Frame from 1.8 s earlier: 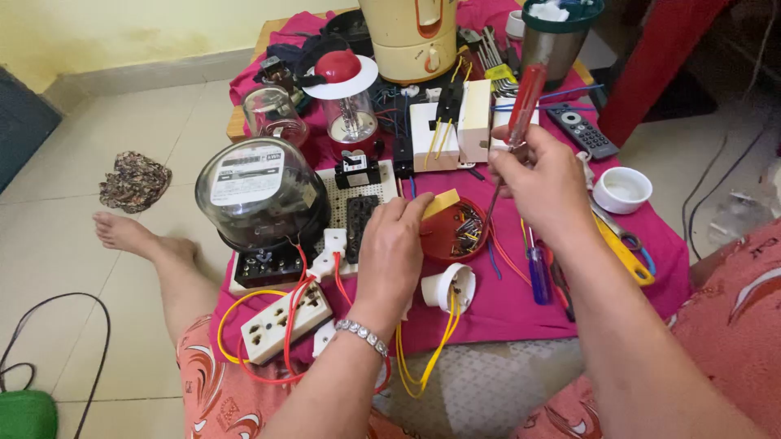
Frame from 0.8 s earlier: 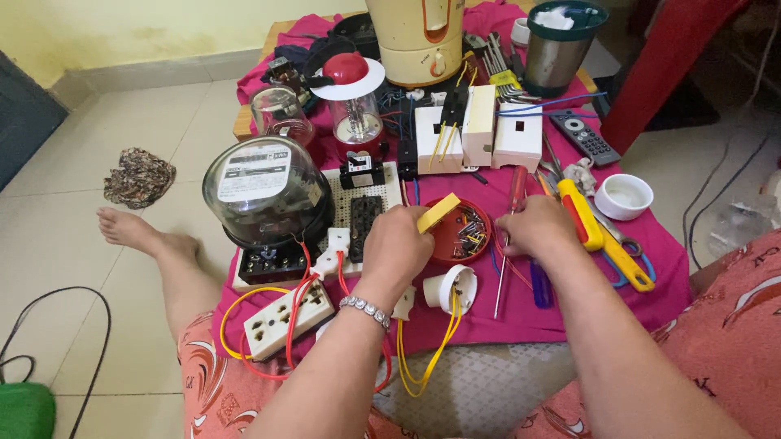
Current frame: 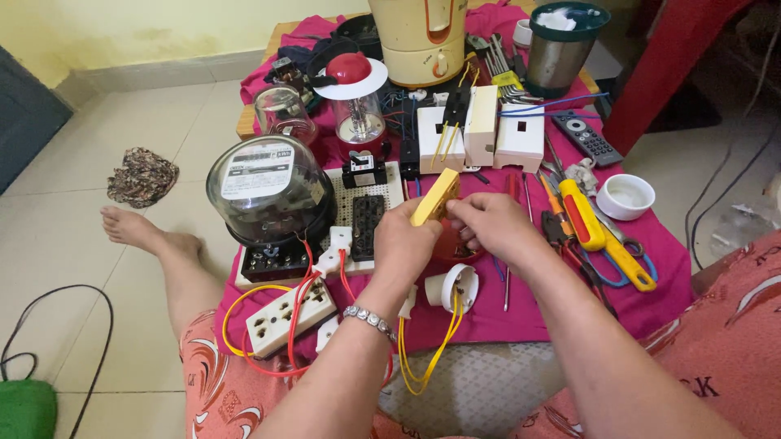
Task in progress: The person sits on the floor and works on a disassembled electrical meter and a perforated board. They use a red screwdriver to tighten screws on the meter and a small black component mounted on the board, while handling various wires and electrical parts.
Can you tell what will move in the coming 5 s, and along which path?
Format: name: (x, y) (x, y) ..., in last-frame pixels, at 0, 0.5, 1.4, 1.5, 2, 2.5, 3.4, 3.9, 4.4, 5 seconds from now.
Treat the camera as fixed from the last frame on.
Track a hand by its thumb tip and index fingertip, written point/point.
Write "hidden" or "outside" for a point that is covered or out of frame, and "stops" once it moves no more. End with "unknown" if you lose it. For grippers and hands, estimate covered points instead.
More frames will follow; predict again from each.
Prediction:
yellow socket block: (436, 198) (435, 201) (418, 198) (417, 198) (388, 196) (406, 190) (505, 151) (581, 139) (557, 143) (558, 147)
red dish of screws: (454, 244) (454, 244) (454, 244) (454, 244) (454, 244) (454, 244) (454, 244) (454, 244) (440, 207) (437, 207)
left hand: (433, 228)/(430, 204) (436, 232)/(432, 205) (422, 208)/(418, 203) (418, 208)/(419, 204) (393, 197)/(382, 191) (389, 185)/(392, 185) (421, 202)/(424, 193) (459, 232)/(467, 219) (433, 221)/(436, 197) (433, 216)/(439, 189)
right hand: (455, 205)/(453, 217) (454, 217)/(456, 208) (460, 226)/(459, 219) (461, 225)/(459, 219) (466, 220)/(464, 218) (458, 206)/(456, 205) (520, 163)/(506, 168) (571, 157)/(590, 147) (569, 155)/(569, 152) (510, 192)/(511, 194)

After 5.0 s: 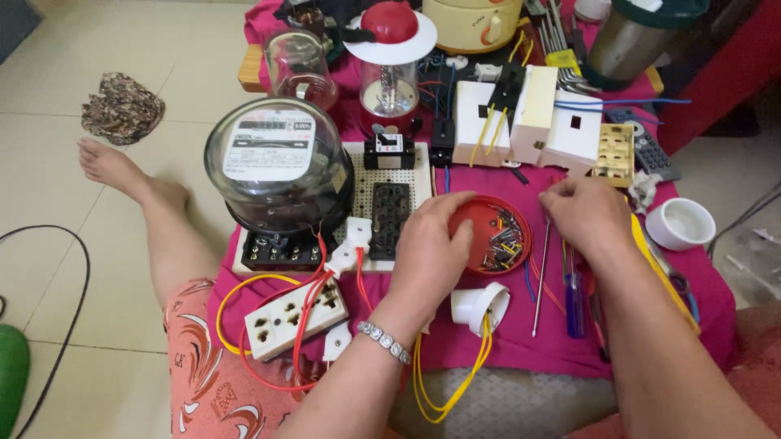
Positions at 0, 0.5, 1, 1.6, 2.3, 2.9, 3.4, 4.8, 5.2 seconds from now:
white bulb holder with yellow wires: (481, 307) (481, 307) (481, 307) (481, 307) (487, 290) (461, 259) (460, 256) (493, 201) (488, 235)
left hand: (467, 227)/(478, 195) (430, 185)/(426, 155) (436, 218)/(430, 178) (416, 198)/(439, 188) (429, 309)/(388, 295) (470, 284)/(404, 279) (427, 303)/(407, 266) (469, 230)/(424, 185) (450, 221)/(429, 199)
right hand: (552, 202)/(549, 202) (562, 214)/(571, 223) (540, 211)/(563, 226) (517, 251)/(522, 258) (498, 285)/(498, 279) (478, 255)/(473, 242) (474, 236)/(475, 225) (430, 252)/(418, 246) (431, 267)/(414, 250)

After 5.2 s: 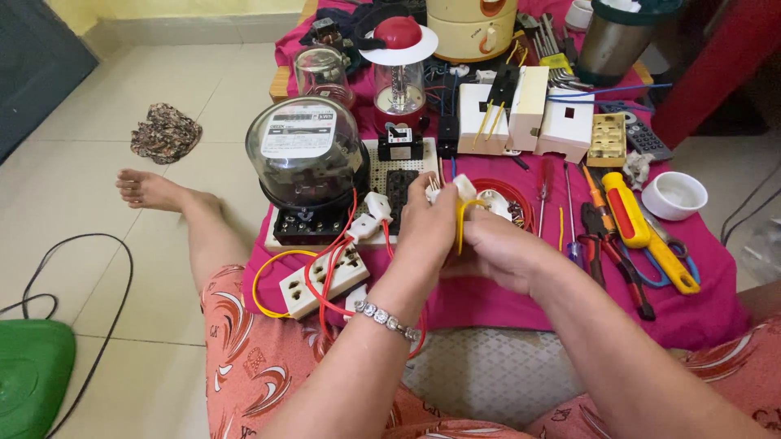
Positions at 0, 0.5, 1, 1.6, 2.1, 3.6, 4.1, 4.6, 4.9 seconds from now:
white bulb holder with yellow wires: (486, 202) (494, 192) (518, 164) (481, 174) (452, 188) (578, 162) (564, 160) stops
red wire with white plugs: (371, 218) (371, 218) (371, 218) (377, 211) (373, 204) (517, 140) (505, 137) stops
white power strip with yellow wire: (323, 280) (323, 280) (323, 280) (323, 280) (323, 280) (323, 280) (339, 291) (347, 311) (361, 291)
left hand: (451, 188)/(434, 177) (482, 196)/(451, 203) (470, 191)/(459, 196) (373, 221)/(343, 223) (368, 233)/(354, 209) (398, 212)/(388, 190) (361, 302)/(356, 250) (376, 319)/(337, 294) (393, 291)/(373, 269)
right hand: (437, 233)/(422, 224) (454, 228)/(446, 229) (485, 150)/(469, 170) (445, 234)/(443, 212) (417, 240)/(421, 229) (501, 162)/(496, 158) (488, 168)/(494, 174) (488, 169)/(497, 186) (488, 165)/(498, 181)

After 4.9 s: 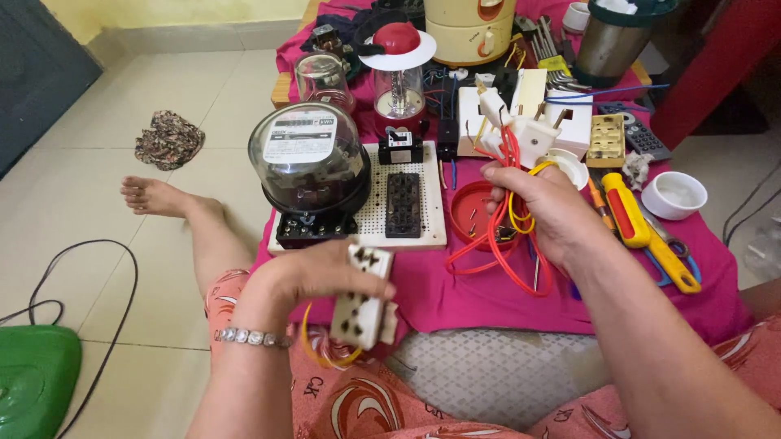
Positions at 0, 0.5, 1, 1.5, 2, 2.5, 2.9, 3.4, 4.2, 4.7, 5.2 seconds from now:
red dish of screws: (478, 215) (478, 215) (478, 215) (478, 215) (478, 215) (478, 215) (478, 215) (478, 215) (490, 213) (506, 201) (492, 189)
white bulb holder with yellow wires: (563, 168) (576, 159) (550, 170) (559, 164) (595, 74) (532, 66) (523, 62) (512, 56) stops
red wire with white plugs: (508, 144) (517, 133) (500, 135) (510, 126) (512, 169) (477, 150) (482, 166) (466, 149) (483, 119) stops
white power strip with yellow wire: (361, 296) (432, 180) (469, 187) (479, 181) (500, 71) (451, 84) (450, 103) (445, 91) stops
left hand: (394, 295)/(374, 274) (431, 146)/(431, 143) (485, 153)/(460, 153) (450, 140)/(444, 151) (469, 227)/(452, 232) (466, 224)/(457, 228) (466, 226)/(456, 229) (465, 226)/(457, 230) (470, 237)/(460, 241) (471, 239)/(456, 247) (323, 170)/(303, 169)
right hand: (487, 169)/(497, 185) (495, 156)/(494, 165) (488, 166)/(474, 157) (467, 186)/(478, 143) (512, 65)/(510, 61) (452, 77)/(459, 77) (448, 89)/(486, 90) (459, 87)/(473, 84) (531, 199)/(534, 197) (544, 194)/(545, 187) (441, 204)/(437, 188)

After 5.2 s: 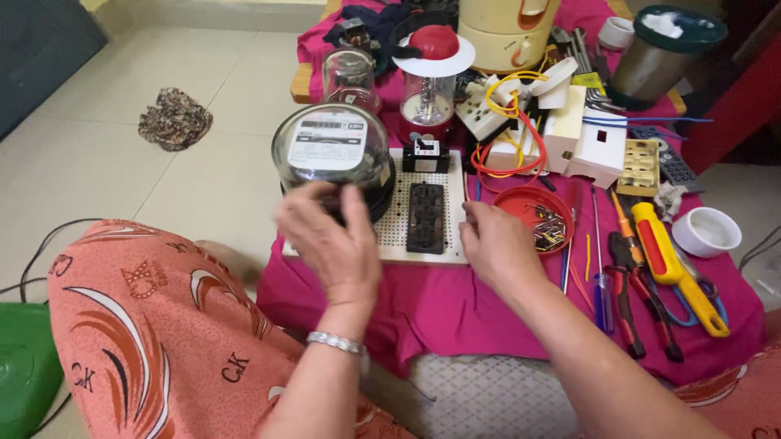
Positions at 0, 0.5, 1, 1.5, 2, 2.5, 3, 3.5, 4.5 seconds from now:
perforated board with electric meter: (366, 190) (368, 197) (360, 204) (369, 240) (383, 236) (401, 233) (407, 232) (405, 235) (402, 240)
left hand: (354, 188)/(333, 186) (311, 158)/(276, 165) (295, 152)/(278, 153) (260, 163)/(289, 175) (287, 124)/(334, 135) (329, 113)/(366, 130) (339, 117)/(364, 140) (313, 120)/(362, 141) (319, 215)/(325, 194)
right hand: (467, 229)/(463, 210) (439, 213)/(459, 205) (434, 213)/(453, 215) (435, 285)/(451, 289) (426, 330)/(426, 339) (433, 323)/(429, 342) (435, 322)/(434, 355) (442, 335)/(438, 361) (470, 312)/(466, 323)

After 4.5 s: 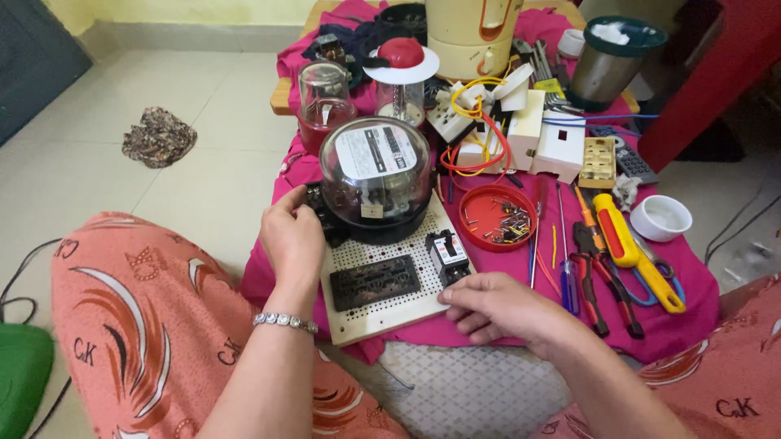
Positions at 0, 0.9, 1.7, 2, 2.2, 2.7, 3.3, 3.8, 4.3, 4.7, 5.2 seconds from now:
left hand: (300, 211)/(305, 192) (312, 212)/(319, 181) (322, 165)/(325, 156) (320, 159)/(321, 158) (314, 162)/(320, 159) (312, 139)/(329, 157) (303, 113)/(346, 109) (309, 156)/(321, 137) (282, 172)/(307, 156) (280, 181)/(299, 164) (303, 207)/(310, 191)

